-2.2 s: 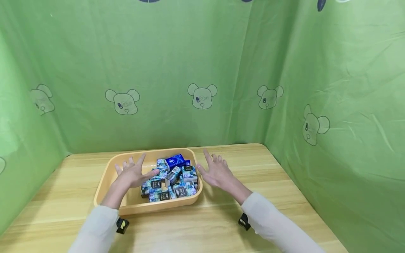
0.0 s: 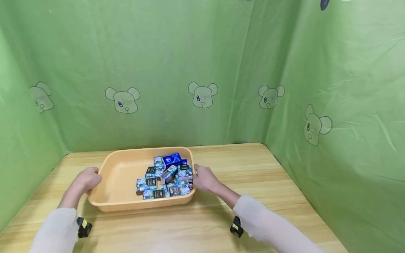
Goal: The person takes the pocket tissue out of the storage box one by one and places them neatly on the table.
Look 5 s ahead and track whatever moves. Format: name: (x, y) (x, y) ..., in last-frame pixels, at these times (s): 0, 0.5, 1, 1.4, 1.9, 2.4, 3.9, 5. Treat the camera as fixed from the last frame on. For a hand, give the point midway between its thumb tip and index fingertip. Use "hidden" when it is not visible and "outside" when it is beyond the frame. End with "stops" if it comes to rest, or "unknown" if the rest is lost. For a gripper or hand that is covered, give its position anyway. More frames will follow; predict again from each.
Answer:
right hand: (204, 168) (203, 168) (203, 170) (203, 169) (204, 168) (204, 168) (184, 181) (181, 185)

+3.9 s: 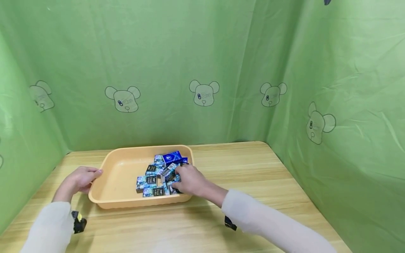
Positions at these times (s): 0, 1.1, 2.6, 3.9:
blue floral pocket tissue pack: (177, 188) (177, 188) (207, 167) (215, 176)
right hand: (184, 179) (181, 184) (213, 159) (222, 165)

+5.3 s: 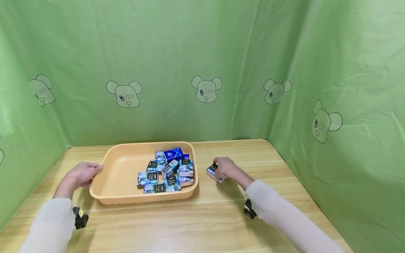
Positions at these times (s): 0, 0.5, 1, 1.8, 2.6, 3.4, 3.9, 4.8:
blue floral pocket tissue pack: (216, 173) (217, 172) (216, 172) (214, 168) (212, 163) stops
right hand: (226, 169) (226, 171) (225, 170) (223, 167) (220, 162) (220, 161) (220, 160) (212, 153)

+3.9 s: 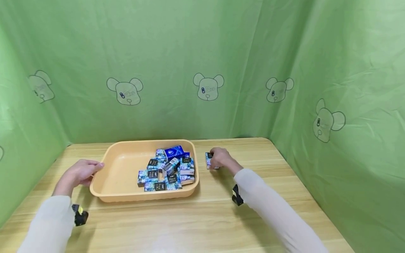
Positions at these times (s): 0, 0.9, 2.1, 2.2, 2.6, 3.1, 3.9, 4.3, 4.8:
blue floral pocket tissue pack: (187, 165) (187, 165) (187, 165) (187, 165) (186, 166) (186, 166) (186, 166) (186, 163) (189, 156)
right hand: (221, 159) (213, 151) (193, 161) (193, 161) (193, 165) (195, 169) (195, 168) (195, 165) (199, 155)

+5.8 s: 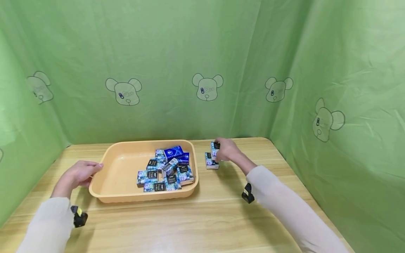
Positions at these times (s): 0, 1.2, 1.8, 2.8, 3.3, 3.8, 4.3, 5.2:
blue floral pocket tissue pack: (216, 150) (226, 160) stops
right hand: (226, 150) (236, 159) (236, 158) (237, 157) (236, 156) (236, 156) (235, 155) (223, 150)

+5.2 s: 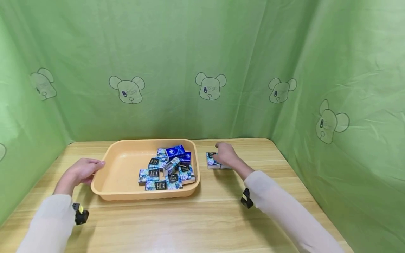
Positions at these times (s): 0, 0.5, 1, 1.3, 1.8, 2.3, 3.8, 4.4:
right hand: (225, 150) (212, 150) (200, 155) (195, 159) (194, 166) (193, 169) (195, 172) (196, 175)

